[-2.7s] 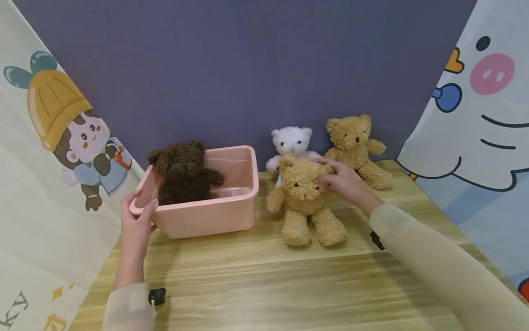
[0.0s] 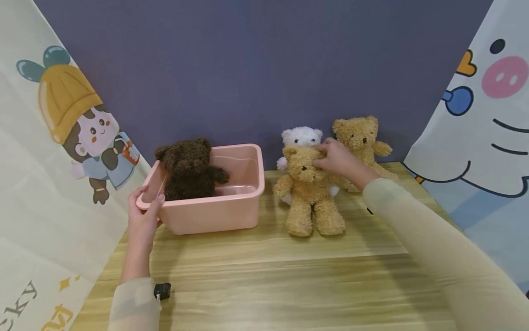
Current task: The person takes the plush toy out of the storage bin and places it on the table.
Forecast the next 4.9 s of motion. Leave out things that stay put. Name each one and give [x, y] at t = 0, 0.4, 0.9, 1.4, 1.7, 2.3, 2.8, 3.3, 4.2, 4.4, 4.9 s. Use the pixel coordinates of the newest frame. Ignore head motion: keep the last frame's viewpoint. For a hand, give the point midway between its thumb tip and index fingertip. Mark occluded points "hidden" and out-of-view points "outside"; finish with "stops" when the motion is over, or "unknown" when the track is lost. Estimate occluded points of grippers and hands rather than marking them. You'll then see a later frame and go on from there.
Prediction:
dark brown teddy bear: [188, 171] [188, 171] [188, 171] [188, 171] [188, 171] [188, 171] [189, 177] [190, 179] [184, 182] [182, 177] [176, 165]
right hand: [315, 154] [319, 148] [309, 118] [274, 114] [249, 115] [200, 130] [168, 153] [175, 160] [173, 172] [171, 163] [173, 145]

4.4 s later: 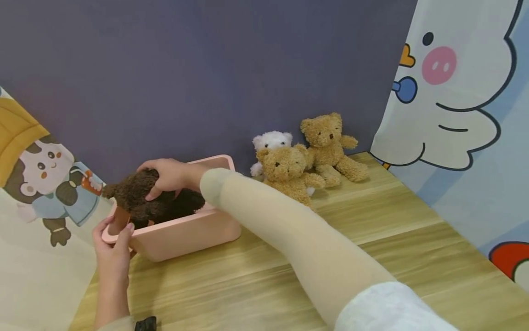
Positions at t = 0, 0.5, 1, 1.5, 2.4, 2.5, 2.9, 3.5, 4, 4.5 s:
dark brown teddy bear: [152, 199] [142, 186] [168, 166] [181, 172] [237, 178] [248, 177] [286, 180] [349, 160] [369, 162] [367, 170]
right hand: [137, 185] [137, 165] [192, 148] [217, 166] [286, 173] [298, 172] [335, 171] [401, 153] [410, 152] [386, 140]

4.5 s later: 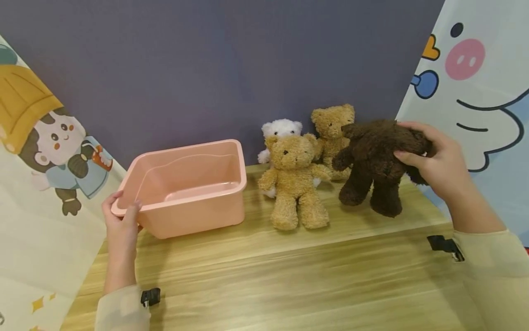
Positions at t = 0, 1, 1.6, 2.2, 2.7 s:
dark brown teddy bear: [378, 165] [358, 167] [357, 166] stops
right hand: [401, 136] [374, 141] [370, 138] [370, 134] [371, 123]

